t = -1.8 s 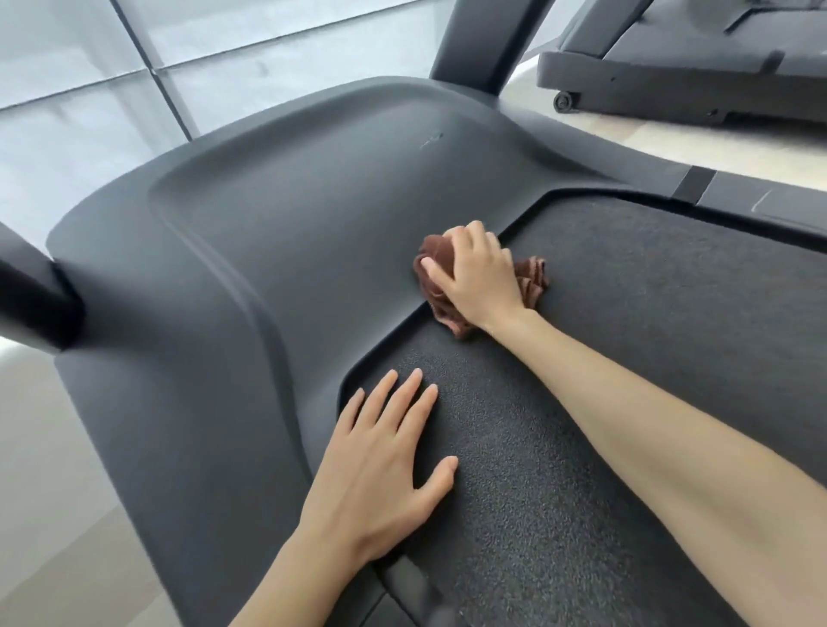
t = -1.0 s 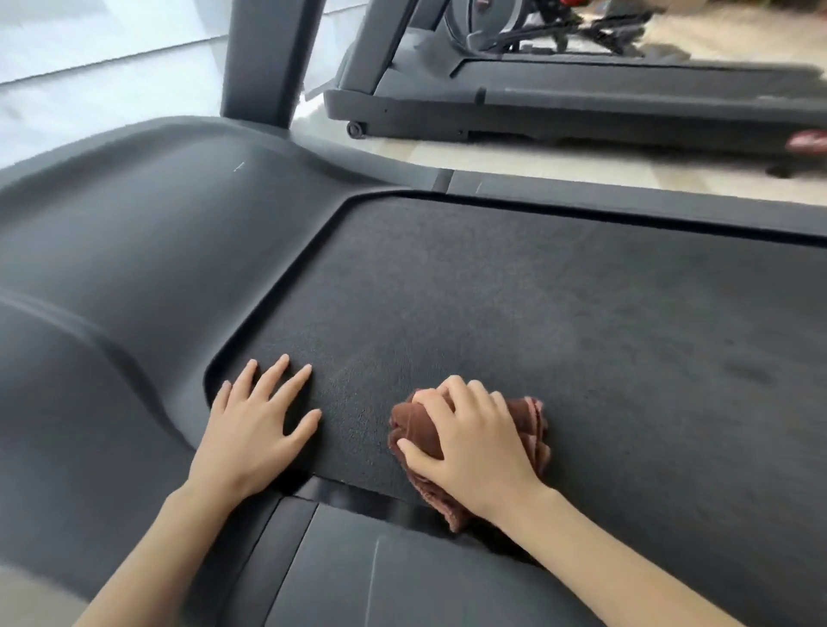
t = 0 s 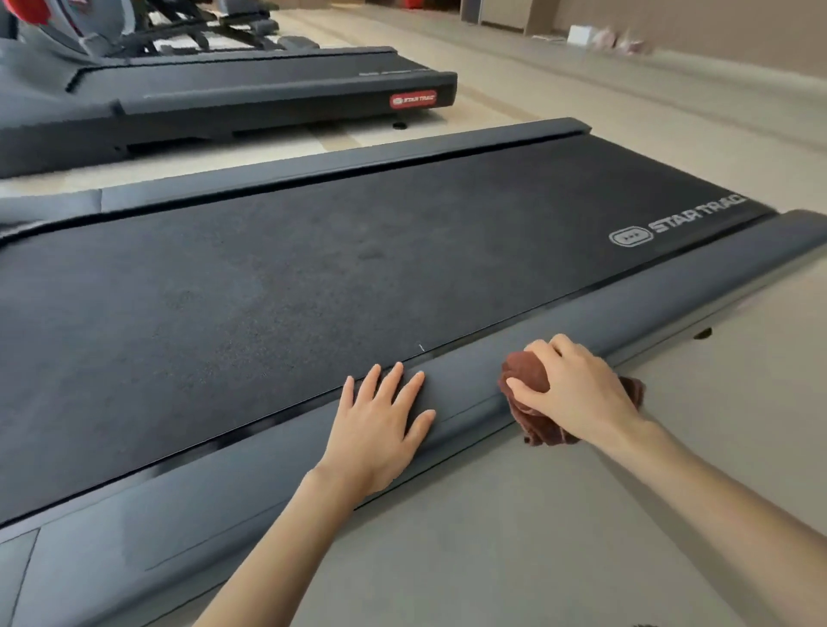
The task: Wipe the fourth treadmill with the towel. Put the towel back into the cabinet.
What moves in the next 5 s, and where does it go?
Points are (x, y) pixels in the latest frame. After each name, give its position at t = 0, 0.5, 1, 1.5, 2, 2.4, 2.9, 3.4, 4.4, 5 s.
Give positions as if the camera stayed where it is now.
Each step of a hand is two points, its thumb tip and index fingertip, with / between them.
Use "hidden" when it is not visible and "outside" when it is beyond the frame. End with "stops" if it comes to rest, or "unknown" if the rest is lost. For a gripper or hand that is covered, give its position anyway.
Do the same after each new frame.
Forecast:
brown towel: (558, 398) outside outside hidden hidden hidden hidden hidden hidden outside
left hand: (427, 407)/(418, 364) (681, 421)/(671, 377) outside unknown
right hand: (507, 378)/(526, 357) (767, 435)/(783, 415) outside unknown

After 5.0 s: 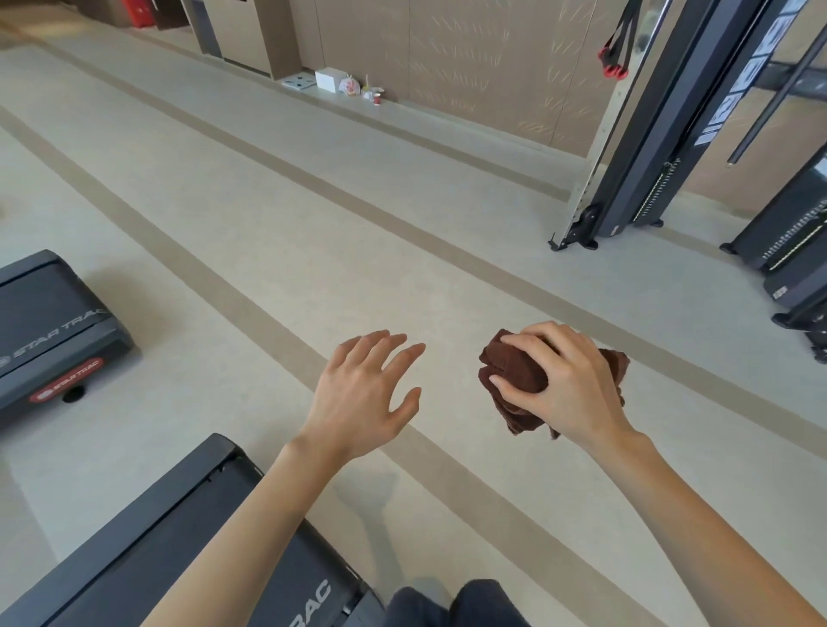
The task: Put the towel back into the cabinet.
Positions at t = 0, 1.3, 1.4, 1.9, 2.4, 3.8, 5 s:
brown towel: (540, 381) (469, 163) (455, 144) (408, 121) (382, 77) (308, 43) (273, 6)
left hand: (413, 387)/(411, 353) (413, 166)/(401, 169) (403, 149)/(392, 151) (366, 134)/(359, 131) (345, 85)/(338, 83) (279, 49)/(276, 48) (249, 6)/(248, 9)
right hand: (497, 372)/(509, 340) (447, 165)/(452, 152) (434, 144)/(439, 132) (390, 121)/(394, 112) (367, 78)/(370, 71) (297, 43)/(300, 40) (264, 7)/(267, 2)

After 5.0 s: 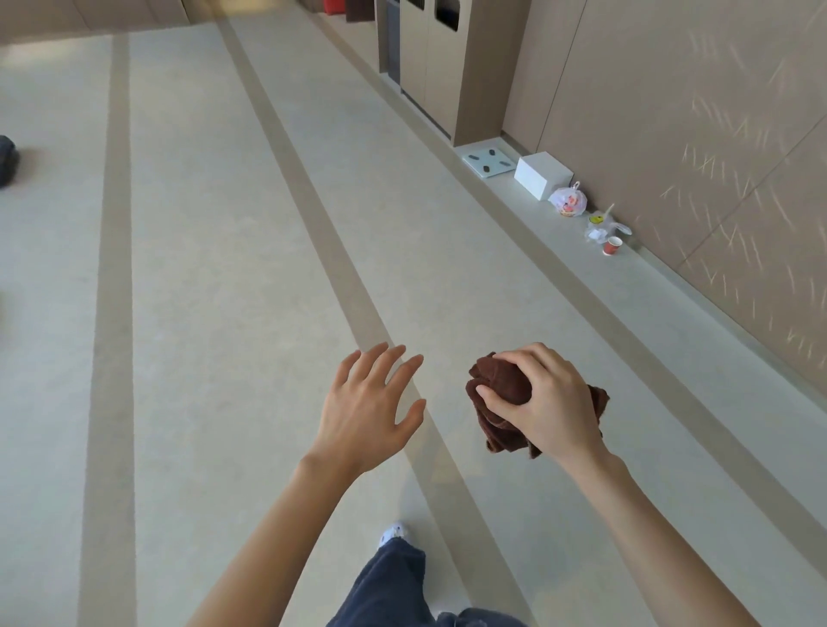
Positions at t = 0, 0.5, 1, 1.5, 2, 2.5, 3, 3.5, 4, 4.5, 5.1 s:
brown towel: (523, 403) (467, 277) (476, 157) (463, 127) (418, 64) (411, 53) (415, 15) outside outside outside outside
left hand: (419, 397)/(412, 365) (393, 276)/(389, 254) (418, 156)/(412, 150) (414, 122)/(411, 117) (380, 59)/(378, 58) (378, 52)/(377, 50) (385, 18)/(383, 14) outside outside outside outside
right hand: (482, 388)/(499, 362) (435, 269)/(448, 253) (450, 153)/(460, 141) (442, 123)/(450, 115) (403, 59)/(411, 52) (396, 50)/(404, 47) (402, 14)/(407, 9) outside outside outside outside

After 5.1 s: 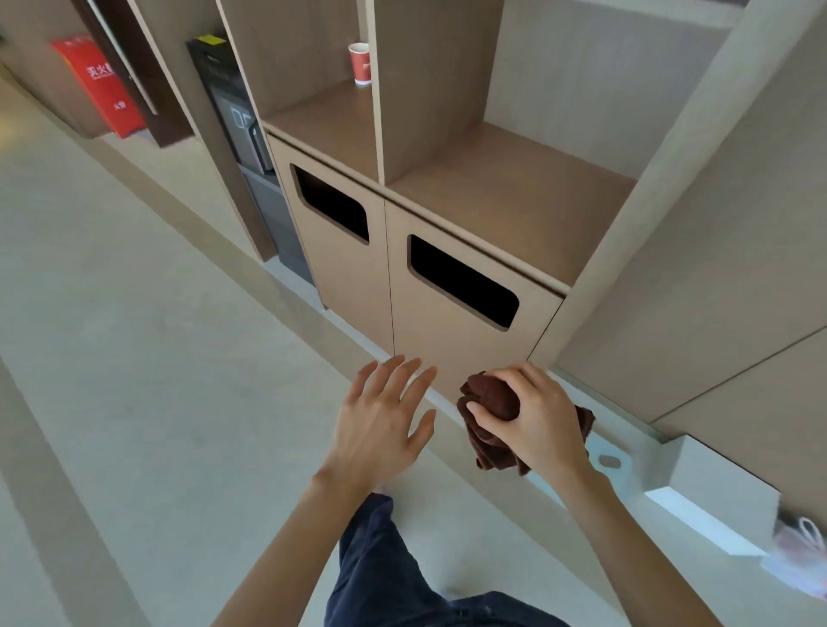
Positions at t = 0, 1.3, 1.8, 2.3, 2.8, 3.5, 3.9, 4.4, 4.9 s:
brown towel: (512, 420) (491, 222) (510, 220) (495, 212) (492, 223) (488, 214) (500, 181) (492, 206) (502, 219)
left hand: (431, 407)/(428, 375) (437, 217)/(447, 200) (455, 214)/(466, 202) (476, 207)/(487, 196) (484, 204)/(491, 191) (489, 196)/(502, 179) (496, 183)/(499, 166) (501, 181)/(504, 180) (495, 229)/(522, 213)
right hand: (469, 405)/(489, 381) (471, 205)/(489, 200) (492, 213)/(513, 199) (513, 218)/(508, 210) (505, 215)/(511, 213) (505, 203)/(507, 186) (515, 173)/(520, 143) (520, 180)/(525, 171) (507, 240)/(515, 235)

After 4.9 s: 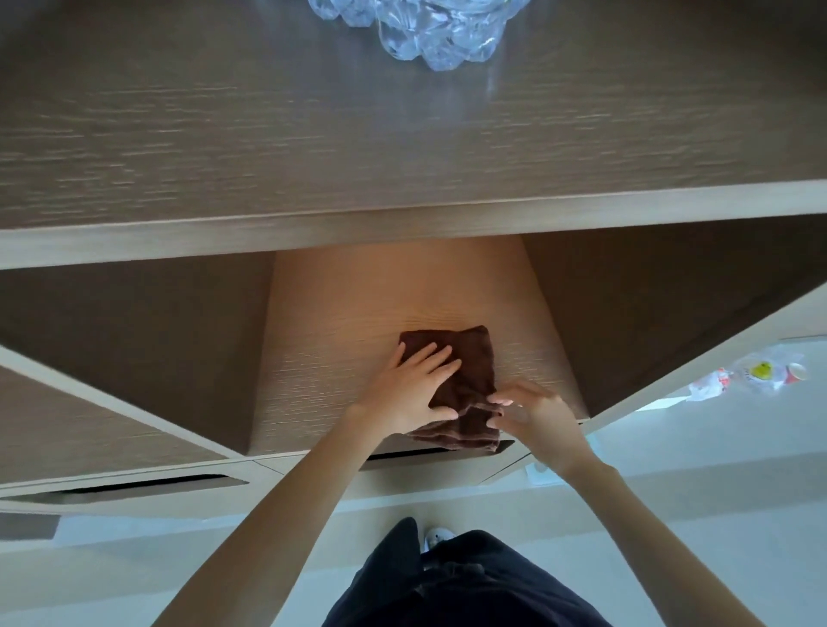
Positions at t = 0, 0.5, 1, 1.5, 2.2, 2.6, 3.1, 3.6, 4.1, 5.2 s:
brown towel: (452, 385) (449, 386) (444, 385) (444, 388) (464, 363) (466, 365) (465, 369) (457, 380) (456, 382) (469, 379)
left hand: (455, 405)/(460, 354) (471, 399)/(487, 360) (424, 419)/(423, 419) (433, 423)/(442, 383) (458, 351)/(473, 324) (443, 392)/(443, 370) (428, 372)/(441, 344) (463, 438)/(479, 400) (453, 431)/(468, 412) (424, 420)/(456, 386)
right hand: (491, 420)/(490, 402) (504, 438)/(498, 431) (474, 439)/(472, 417) (472, 442)/(474, 425) (507, 418)/(490, 398) (526, 392)/(504, 382) (523, 395)/(507, 377) (527, 403)/(511, 387) (517, 419)/(510, 411) (476, 427)/(476, 394)

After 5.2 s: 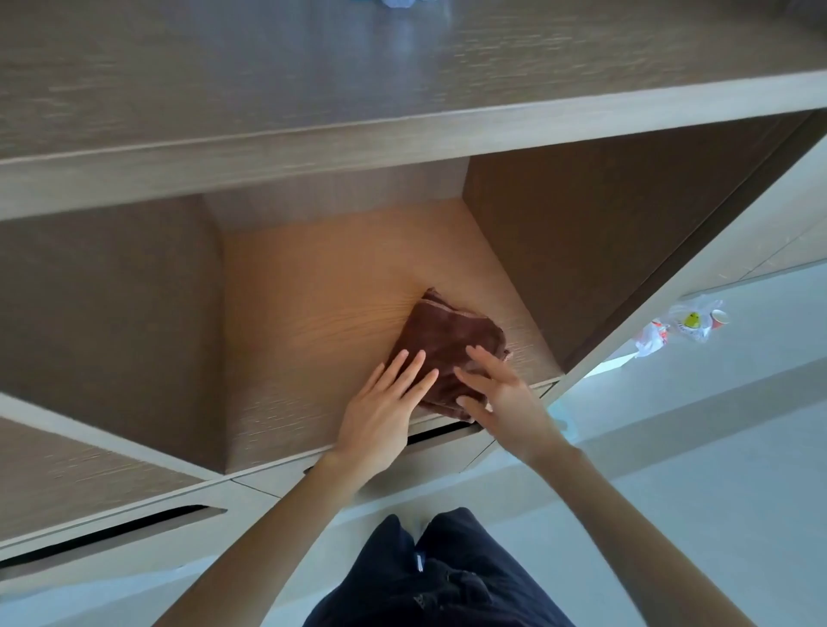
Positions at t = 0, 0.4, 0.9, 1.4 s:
brown towel: (447, 353) (460, 314) (457, 271) (440, 223)
left hand: (408, 401)/(436, 362) (447, 364)/(447, 324) (449, 330)/(442, 297) (446, 270)/(435, 242)
right hand: (461, 398)/(456, 367) (483, 349)/(473, 323) (488, 307)/(488, 282) (474, 250)/(477, 228)

